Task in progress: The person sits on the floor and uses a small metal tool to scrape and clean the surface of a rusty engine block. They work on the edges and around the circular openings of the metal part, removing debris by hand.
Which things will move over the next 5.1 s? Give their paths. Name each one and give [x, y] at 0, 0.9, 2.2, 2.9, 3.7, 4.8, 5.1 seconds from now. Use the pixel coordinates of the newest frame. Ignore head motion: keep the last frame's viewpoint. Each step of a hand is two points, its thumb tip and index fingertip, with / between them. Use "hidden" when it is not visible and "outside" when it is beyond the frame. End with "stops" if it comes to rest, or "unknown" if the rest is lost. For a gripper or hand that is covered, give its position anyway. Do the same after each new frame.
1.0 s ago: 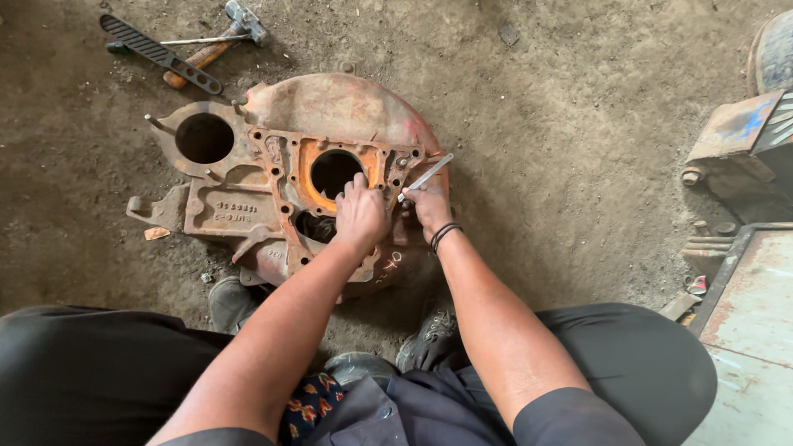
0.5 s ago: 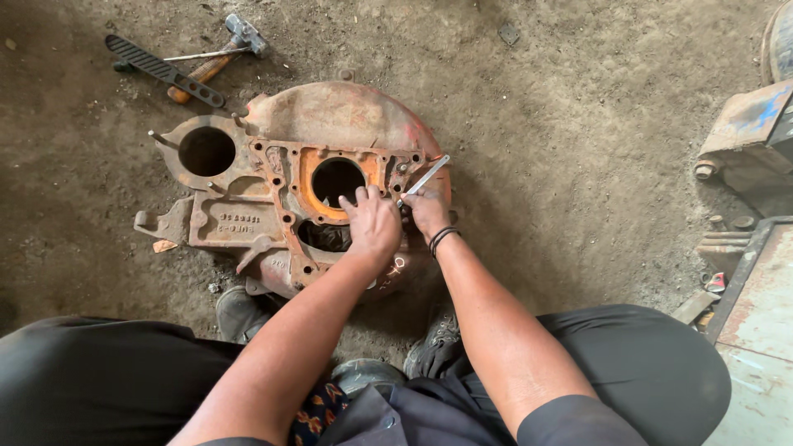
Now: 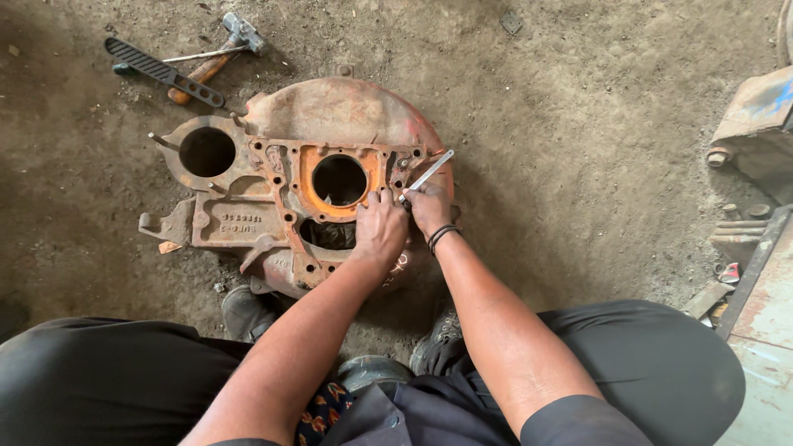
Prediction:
left hand: [401, 229]/[392, 216] [385, 214]/[385, 209] [391, 200]/[388, 195] [402, 220]/[397, 176] [366, 207]/[340, 172] [366, 205]/[344, 176] [367, 204]/[345, 176]
right hand: [405, 190]/[406, 196] [407, 190]/[405, 194] [402, 191]/[410, 201] [438, 193]/[442, 174] [409, 188]/[399, 173] [411, 188]/[397, 181] [411, 193]/[400, 182]

